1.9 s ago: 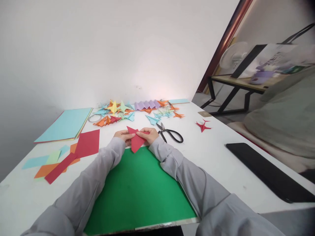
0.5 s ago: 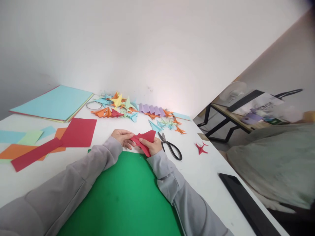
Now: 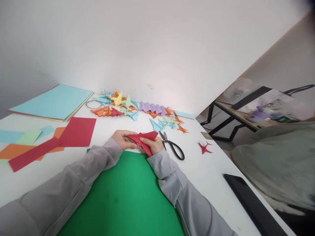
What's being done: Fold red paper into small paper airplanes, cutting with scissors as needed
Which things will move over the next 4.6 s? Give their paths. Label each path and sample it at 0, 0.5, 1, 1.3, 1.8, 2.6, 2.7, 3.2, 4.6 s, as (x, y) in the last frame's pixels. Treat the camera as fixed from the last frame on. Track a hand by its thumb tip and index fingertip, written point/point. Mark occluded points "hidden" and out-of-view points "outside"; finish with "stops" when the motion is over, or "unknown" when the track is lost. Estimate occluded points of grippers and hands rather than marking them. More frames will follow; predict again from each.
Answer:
folded red paper: (145, 140) (144, 140) (145, 139) (145, 139) (145, 140) (142, 141) (141, 142) (141, 153) (139, 154)
left hand: (139, 147)/(138, 134) (140, 143)/(136, 139) (140, 141)/(134, 139) (139, 140)/(136, 139) (139, 138)/(135, 140) (139, 137)/(134, 137) (139, 139)/(132, 139) (140, 141)/(136, 142) (142, 142)/(137, 143)
right hand: (139, 138)/(140, 136) (143, 136)/(139, 138) (138, 138)/(138, 138) (138, 138)/(137, 138) (137, 138)/(137, 139) (140, 136)/(139, 138) (145, 133)/(140, 139) (135, 144)/(141, 150) (133, 146)/(138, 151)

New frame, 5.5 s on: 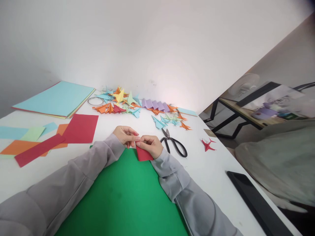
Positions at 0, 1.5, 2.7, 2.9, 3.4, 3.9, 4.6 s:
folded red paper: (142, 151) (142, 152) (143, 153) (143, 153) (142, 151) (142, 148) (141, 144)
left hand: (144, 139)/(137, 136) (142, 131)/(139, 131) (144, 138)/(139, 136) (142, 131)/(138, 133) (143, 133)/(138, 137) (144, 134)/(139, 136) (146, 140)/(139, 142)
right hand: (136, 143)/(139, 146) (137, 143)/(140, 146) (137, 143)/(141, 145) (136, 144)/(140, 146) (137, 141)/(141, 144) (139, 138)/(143, 142) (147, 131)/(143, 136)

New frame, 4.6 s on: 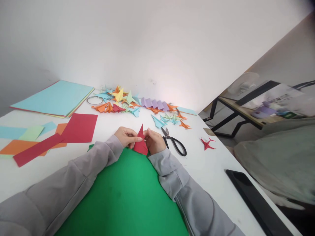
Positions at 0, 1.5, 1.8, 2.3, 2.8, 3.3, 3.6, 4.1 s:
folded red paper: (141, 144) (139, 143) (138, 148) (142, 143) (140, 141) (140, 141) (133, 130) (134, 129)
left hand: (145, 139)/(139, 141) (145, 137)/(138, 140) (145, 141)/(137, 143) (147, 142)/(140, 144) (147, 146)/(139, 143) (146, 148)/(142, 145) (142, 134)/(138, 134) (142, 133)/(139, 132)
right hand: (146, 130)/(142, 135) (146, 129)/(142, 137) (139, 134)/(141, 145) (143, 130)/(142, 140) (143, 130)/(143, 141) (144, 131)/(144, 142) (139, 135)/(141, 137) (140, 134)/(144, 139)

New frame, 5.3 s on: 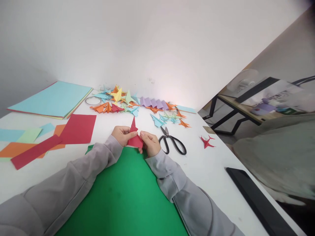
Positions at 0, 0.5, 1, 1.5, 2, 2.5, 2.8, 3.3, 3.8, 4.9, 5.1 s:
folded red paper: (134, 136) (135, 138) (139, 136) (138, 137) (141, 135) (141, 134) (142, 134) (140, 140) (142, 130) (138, 127) (140, 125)
left hand: (141, 133)/(135, 136) (141, 134)/(136, 137) (143, 132)/(134, 141) (142, 131)/(135, 139) (143, 133)/(135, 141) (142, 133)/(133, 142) (142, 133)/(134, 142) (141, 130)/(134, 138) (138, 129)/(131, 135) (136, 127)/(130, 128) (136, 126)/(130, 127)
right hand: (141, 131)/(139, 142) (136, 133)/(138, 145) (141, 130)/(142, 142) (140, 131)/(141, 142) (142, 129)/(143, 140) (142, 129)/(143, 140) (144, 128)/(144, 139) (141, 132)/(143, 143) (136, 130)/(137, 142) (135, 129)/(136, 134) (141, 125)/(142, 134)

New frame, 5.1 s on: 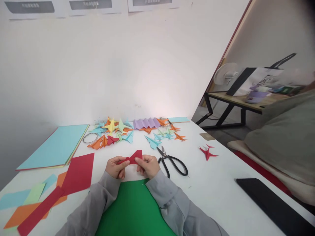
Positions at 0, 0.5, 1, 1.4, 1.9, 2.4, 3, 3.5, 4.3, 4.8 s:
left hand: (130, 160)/(126, 161) (138, 164)/(135, 164) (131, 157)/(129, 155) (132, 157)/(131, 157) (132, 156)/(131, 157) (132, 158)/(130, 159) (132, 158)/(131, 160) (131, 156)/(128, 155) (127, 153)/(127, 156) (122, 147)/(125, 150)
right hand: (136, 157)/(139, 165) (138, 157)/(138, 159) (129, 153)/(130, 156) (130, 154)/(132, 158) (130, 152)/(132, 155) (132, 153)/(133, 153) (134, 148)/(132, 158) (131, 153)/(134, 156) (128, 155)/(132, 162) (131, 152)/(135, 160)

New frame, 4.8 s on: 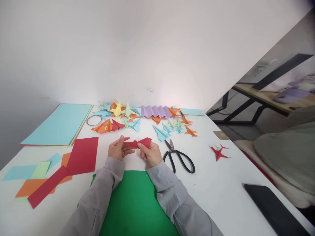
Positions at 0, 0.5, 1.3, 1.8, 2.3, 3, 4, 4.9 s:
left hand: (128, 137)/(130, 139) (135, 145)/(133, 144) (129, 141)/(128, 143) (135, 144)/(132, 144) (134, 145)/(131, 139) (136, 149)/(133, 147) stops
right hand: (138, 142)/(141, 151) (138, 144)/(143, 151) (139, 143)/(142, 148) (138, 143)/(141, 150) (140, 142)/(139, 146) (137, 147)/(141, 138) (133, 150)/(136, 148) (135, 149)/(135, 148)

